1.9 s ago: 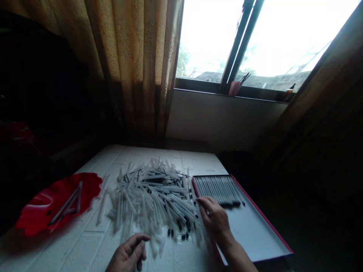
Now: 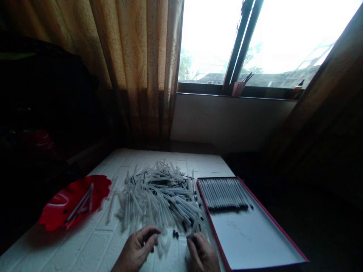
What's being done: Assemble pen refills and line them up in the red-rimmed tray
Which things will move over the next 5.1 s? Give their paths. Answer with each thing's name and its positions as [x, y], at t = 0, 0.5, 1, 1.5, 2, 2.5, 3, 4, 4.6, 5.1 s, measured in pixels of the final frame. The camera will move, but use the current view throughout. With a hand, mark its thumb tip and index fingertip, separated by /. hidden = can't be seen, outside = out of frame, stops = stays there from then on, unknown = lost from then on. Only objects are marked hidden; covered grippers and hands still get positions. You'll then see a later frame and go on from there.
translucent pen barrel: [191, 235] [192, 230] [190, 232] [177, 239] [175, 247] [174, 247] [172, 246] [146, 246] [159, 259] [164, 265]
thin black ink refill: hidden hidden [177, 195] [158, 212] [148, 216] [153, 220] [153, 222] hidden hidden hidden
small black pen end plug: hidden hidden hidden hidden [176, 235] [176, 235] [176, 235] [181, 235] [181, 247] [177, 258]
left hand: [159, 232]/[160, 233] [175, 194]/[175, 188] [178, 197]/[179, 190] [150, 199]/[150, 201] [143, 203]/[140, 204] [148, 205]/[145, 208] [147, 206]/[145, 208] [149, 247]/[153, 241] [158, 269]/[162, 258] outside/[164, 264]
right hand: [190, 239]/[188, 245] [191, 238]/[186, 238] [190, 238]/[187, 243] [183, 251]/[178, 242] [181, 257]/[176, 248] [181, 258]/[176, 250] [181, 259]/[176, 249] [185, 242]/[178, 231] [181, 251]/[180, 242] [176, 261]/[175, 254]

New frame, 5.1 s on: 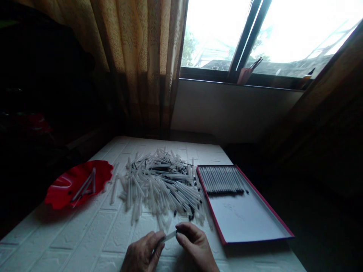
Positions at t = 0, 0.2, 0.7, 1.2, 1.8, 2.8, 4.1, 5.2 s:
translucent pen barrel: [166, 238] [166, 239] [169, 242] [169, 240] [170, 242] [169, 242] [172, 240] [189, 240]
small black pen end plug: [178, 232] [178, 233] [179, 238] [180, 236] [179, 239] [179, 238] [181, 240] hidden
left hand: [163, 247]/[166, 237] [163, 248]/[167, 237] [164, 249]/[169, 240] [164, 249]/[169, 241] [165, 250]/[170, 241] [164, 248]/[169, 241] [167, 246]/[170, 243] [169, 219]/[170, 219]
right hand: [177, 235]/[176, 229] [176, 236]/[175, 231] [179, 236]/[179, 245] [181, 237]/[177, 236] [179, 232]/[181, 248] [181, 238]/[179, 240] [181, 239]/[176, 235] [199, 248]/[196, 247]

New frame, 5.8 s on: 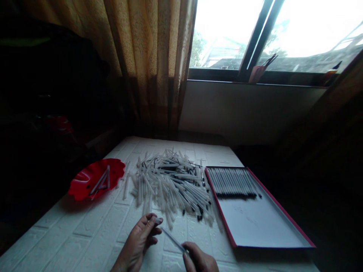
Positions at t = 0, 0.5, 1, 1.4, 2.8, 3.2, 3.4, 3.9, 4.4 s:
translucent pen barrel: [184, 238] [170, 237] [169, 240] [167, 238] [253, 175] [252, 177] [251, 181] stops
clear pen cap: [157, 221] [154, 227] [158, 240] [156, 240] hidden hidden hidden hidden hidden
left hand: [157, 216]/[156, 217] [160, 225]/[159, 223] [158, 244]/[159, 255] [163, 241]/[157, 251] unknown

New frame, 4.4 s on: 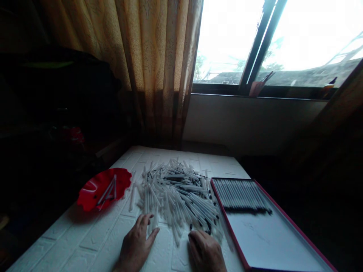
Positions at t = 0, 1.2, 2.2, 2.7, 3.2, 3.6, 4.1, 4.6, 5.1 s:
translucent pen barrel: [153, 222] [159, 227] [173, 232] [180, 231] [181, 233] [180, 234] [181, 236] [179, 230] [182, 235]
thin black ink refill: hidden hidden [198, 217] [214, 223] [211, 230] [208, 231] [189, 234] hidden hidden
small black pen end plug: hidden hidden [192, 226] [192, 226] [192, 226] [192, 226] [192, 226] [190, 227] [201, 233]
left hand: [154, 227]/[153, 217] [164, 226]/[160, 214] [176, 237]/[177, 232] [178, 239]/[179, 232] [179, 240]/[180, 232] [179, 241]/[181, 233] [180, 242]/[182, 235] [178, 238]/[179, 231] [179, 242]/[181, 234]
right hand: [193, 239]/[190, 242] [193, 239]/[190, 242] [203, 227]/[200, 224] [227, 232]/[223, 230] [238, 229]/[233, 227] [235, 228]/[231, 226] [204, 233]/[200, 230] [198, 231]/[190, 228] [203, 230]/[198, 228]

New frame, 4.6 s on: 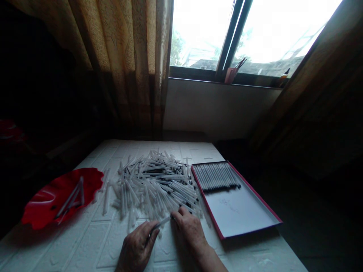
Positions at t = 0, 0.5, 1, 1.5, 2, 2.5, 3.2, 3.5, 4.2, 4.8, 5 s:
translucent pen barrel: [159, 224] [162, 228] [165, 230] [166, 232] stops
small black pen end plug: [172, 216] [182, 221] [181, 224] [179, 227] [178, 231] stops
left hand: [158, 233]/[160, 225] [160, 237]/[162, 227] [162, 239]/[164, 229] [163, 238]/[165, 230] [163, 240]/[165, 232] stops
right hand: [180, 218]/[172, 217] [184, 218]/[179, 217] [184, 223]/[179, 221] [179, 228]/[176, 226] [179, 228]/[178, 237] [181, 231]/[177, 226] [178, 225]/[176, 236] [180, 232]/[177, 231] [180, 233]/[177, 228] [179, 226]/[180, 237] [180, 232]/[179, 233]

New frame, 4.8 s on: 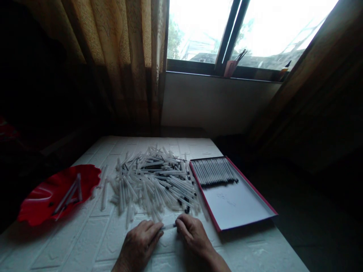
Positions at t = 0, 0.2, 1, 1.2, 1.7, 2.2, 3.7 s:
translucent pen barrel: [165, 227] [165, 227] [165, 232] [164, 235] [173, 222] [175, 222] [170, 229]
clear pen cap: hidden hidden hidden hidden hidden [136, 198] [158, 224]
left hand: [161, 233]/[164, 227] [161, 233]/[163, 227] [161, 236]/[163, 231] [158, 238]/[161, 234] [129, 213]/[138, 207] [135, 207]/[140, 211] [159, 221]/[161, 220]
right hand: [177, 220]/[178, 231] [178, 225]/[177, 226] [174, 235]/[168, 223] [176, 238]/[171, 239] [179, 229]/[174, 226] [180, 228]/[175, 226] [180, 236]/[175, 234]

